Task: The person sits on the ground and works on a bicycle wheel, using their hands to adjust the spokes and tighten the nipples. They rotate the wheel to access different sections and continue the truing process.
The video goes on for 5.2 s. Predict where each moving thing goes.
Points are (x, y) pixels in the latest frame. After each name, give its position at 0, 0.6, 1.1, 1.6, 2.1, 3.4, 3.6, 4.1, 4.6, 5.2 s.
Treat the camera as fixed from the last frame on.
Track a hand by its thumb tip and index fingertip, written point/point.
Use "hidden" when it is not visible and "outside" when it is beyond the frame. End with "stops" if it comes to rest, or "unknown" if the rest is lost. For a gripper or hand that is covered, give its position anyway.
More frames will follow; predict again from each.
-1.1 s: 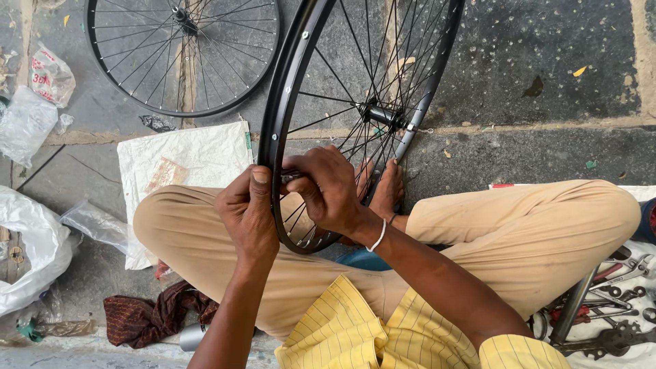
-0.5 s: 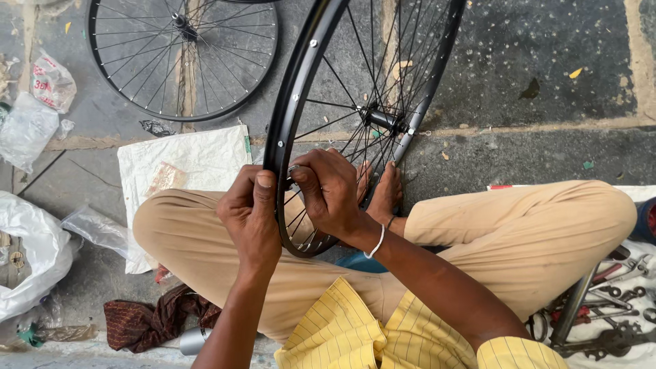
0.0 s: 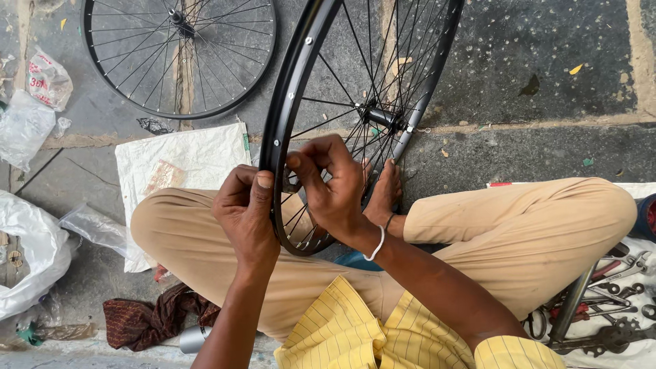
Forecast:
small round metal spoke wrench: (292, 174) (299, 181) (303, 178) (310, 146) (286, 171) (288, 164) (291, 168) (295, 161) (292, 161) (321, 158)
left hand: (263, 171)/(272, 183) (266, 179)/(286, 192) (274, 179)/(288, 194) (263, 165)/(266, 195) (259, 173)/(265, 162) (258, 169)/(274, 184) (259, 167)/(277, 185) (265, 168)/(274, 176) (264, 176)/(278, 173) (254, 130)/(266, 162)
right hand: (297, 161)/(305, 156) (304, 180)/(313, 158) (306, 175)/(315, 157) (301, 169)/(317, 141) (282, 189)/(291, 157) (288, 179)/(292, 153) (287, 168)/(285, 150) (291, 165)/(293, 147) (293, 191)/(296, 158) (309, 169)/(319, 146)

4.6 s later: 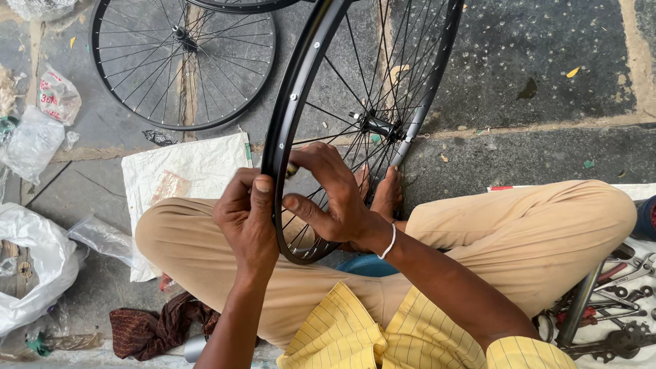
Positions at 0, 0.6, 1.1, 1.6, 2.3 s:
small round metal spoke wrench: (291, 168) (319, 164) (294, 189) (291, 179) (298, 181)
left hand: (263, 183)/(277, 180) (254, 138)/(266, 169) (267, 184)/(276, 184) (260, 179)/(270, 202) (268, 183)/(288, 188)
right hand: (293, 197)/(295, 165) (308, 176)/(317, 153) (286, 201)/(292, 168) (283, 198)/(296, 163) (295, 188)/(306, 169)

